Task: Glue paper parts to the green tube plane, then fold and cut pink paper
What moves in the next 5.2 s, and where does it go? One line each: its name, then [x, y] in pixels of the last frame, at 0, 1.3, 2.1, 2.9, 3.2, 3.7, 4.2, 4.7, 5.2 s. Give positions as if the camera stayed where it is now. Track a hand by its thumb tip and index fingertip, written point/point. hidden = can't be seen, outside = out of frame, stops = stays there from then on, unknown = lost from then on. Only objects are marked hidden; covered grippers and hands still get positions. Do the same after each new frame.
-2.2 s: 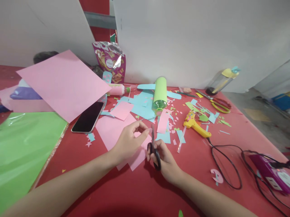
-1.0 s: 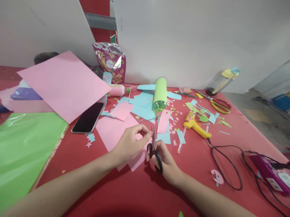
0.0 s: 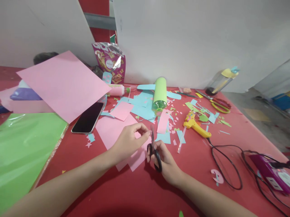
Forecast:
black-handled scissors: [153, 149] [153, 149] [153, 149] [153, 149] [153, 149] [153, 150] [153, 150] [160, 146] [162, 144]
small pink paper cutout: [150, 132] [150, 130] [150, 129] [149, 129] [149, 130] [150, 132] [150, 131] [151, 135] [153, 149]
left hand: [149, 131]/[148, 137] [149, 131]/[148, 136] [147, 129]/[147, 134] [149, 130]/[147, 135] [150, 131]/[146, 137] [151, 133]/[147, 139] [150, 132]/[147, 138] [149, 135]/[148, 141] [149, 150]/[148, 155]
right hand: [153, 154]/[155, 154] [152, 154]/[155, 154] [152, 154]/[155, 154] [151, 155]/[155, 154] [151, 155]/[154, 153] [153, 155]/[155, 153] [152, 154]/[155, 153] [157, 153]/[161, 148] [150, 151]/[163, 145]

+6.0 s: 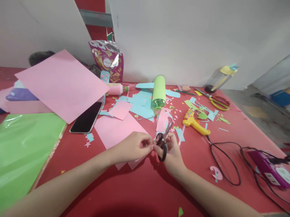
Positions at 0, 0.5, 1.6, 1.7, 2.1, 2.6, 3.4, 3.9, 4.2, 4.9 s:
black-handled scissors: [163, 140] [163, 140] [154, 147] stops
small pink paper cutout: [154, 145] [153, 141] [150, 133] [150, 133] [150, 133] [149, 133] [148, 131] [148, 130] [149, 131] [150, 132]
left hand: [152, 145]/[150, 151] [152, 140]/[151, 146] [148, 132]/[147, 139] [148, 132]/[147, 139] [148, 132]/[148, 139] [148, 132]/[147, 140] [145, 131]/[146, 137] [145, 130]/[145, 135] [146, 130]/[146, 136] [148, 132]/[148, 138]
right hand: [152, 146]/[165, 140] [154, 143]/[163, 141] [154, 152]/[155, 150] [154, 152]/[155, 150] [153, 152]/[155, 150] [151, 153]/[155, 150] [149, 153]/[155, 151] [152, 152]/[155, 150] stops

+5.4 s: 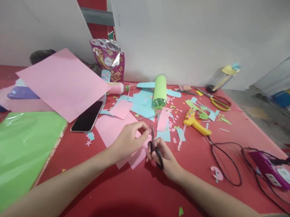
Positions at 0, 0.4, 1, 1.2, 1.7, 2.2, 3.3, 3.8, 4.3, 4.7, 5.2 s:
black-handled scissors: [154, 146] [163, 139] [177, 122] [174, 120] [172, 116] [158, 132] [162, 131] [158, 135] [164, 129] [170, 127] [163, 131]
pink paper strip: [163, 119] [163, 119] [163, 119] [163, 119] [162, 123] [149, 140] [149, 143] [151, 146] [148, 134] [154, 133] [154, 130]
left hand: [148, 130]/[148, 137] [149, 131]/[148, 138] [150, 134]/[149, 140] [149, 135]/[149, 140] [148, 132]/[148, 137] [147, 130]/[147, 134] [150, 137]/[147, 131] [150, 139]/[142, 143] [145, 132]/[140, 134] [150, 136]/[143, 140] [152, 137]/[148, 142]
right hand: [153, 151]/[156, 150] [159, 142]/[163, 140] [170, 123]/[180, 123] [169, 120]/[177, 120] [166, 118]/[173, 118] [150, 139]/[159, 134] [153, 138]/[165, 132] [149, 142]/[160, 134] [155, 134]/[166, 129] [160, 130]/[170, 128] [155, 135]/[166, 131]

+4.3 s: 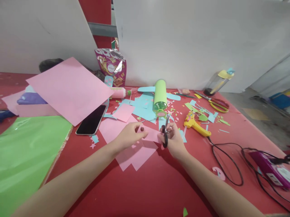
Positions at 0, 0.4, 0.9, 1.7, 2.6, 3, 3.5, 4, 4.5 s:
black-handled scissors: [165, 131] [171, 128] [165, 132] [162, 135] [160, 135] [162, 133] [155, 143] stops
pink paper strip: [151, 134] [156, 133] [156, 130] [155, 131] [153, 133] [149, 126] [141, 115] [145, 119] [146, 121]
left hand: [148, 133]/[143, 136] [152, 138]/[146, 141] [154, 138]/[150, 143] [151, 142]/[146, 146] [150, 142]/[147, 147] [148, 133]/[144, 138] [142, 119]/[142, 125] [148, 127]/[147, 133] [149, 128]/[148, 135]
right hand: [158, 136]/[167, 130] [161, 131]/[171, 129] [157, 137]/[167, 133] [154, 141]/[164, 134] [153, 143]/[163, 134] [156, 138]/[165, 133] [152, 146]/[157, 144] stops

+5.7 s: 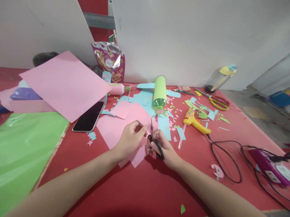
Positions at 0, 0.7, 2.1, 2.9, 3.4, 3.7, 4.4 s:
black-handled scissors: [154, 140] [153, 140] [151, 142] [151, 142] [151, 142] [151, 141] [164, 134]
pink paper strip: [145, 118] [144, 116] [152, 118] [153, 121] [154, 121] [157, 133] [157, 133]
left hand: [147, 125]/[146, 132] [146, 125]/[143, 130] [140, 122]/[138, 127] [140, 126]/[137, 130] [140, 125]/[138, 129] [140, 122]/[137, 126] [150, 136]/[146, 141]
right hand: [151, 142]/[155, 141] [149, 142]/[155, 141] [148, 147]/[155, 143] [147, 148]/[154, 143] [148, 148]/[155, 143] [148, 146]/[156, 143] [153, 140]/[165, 135]

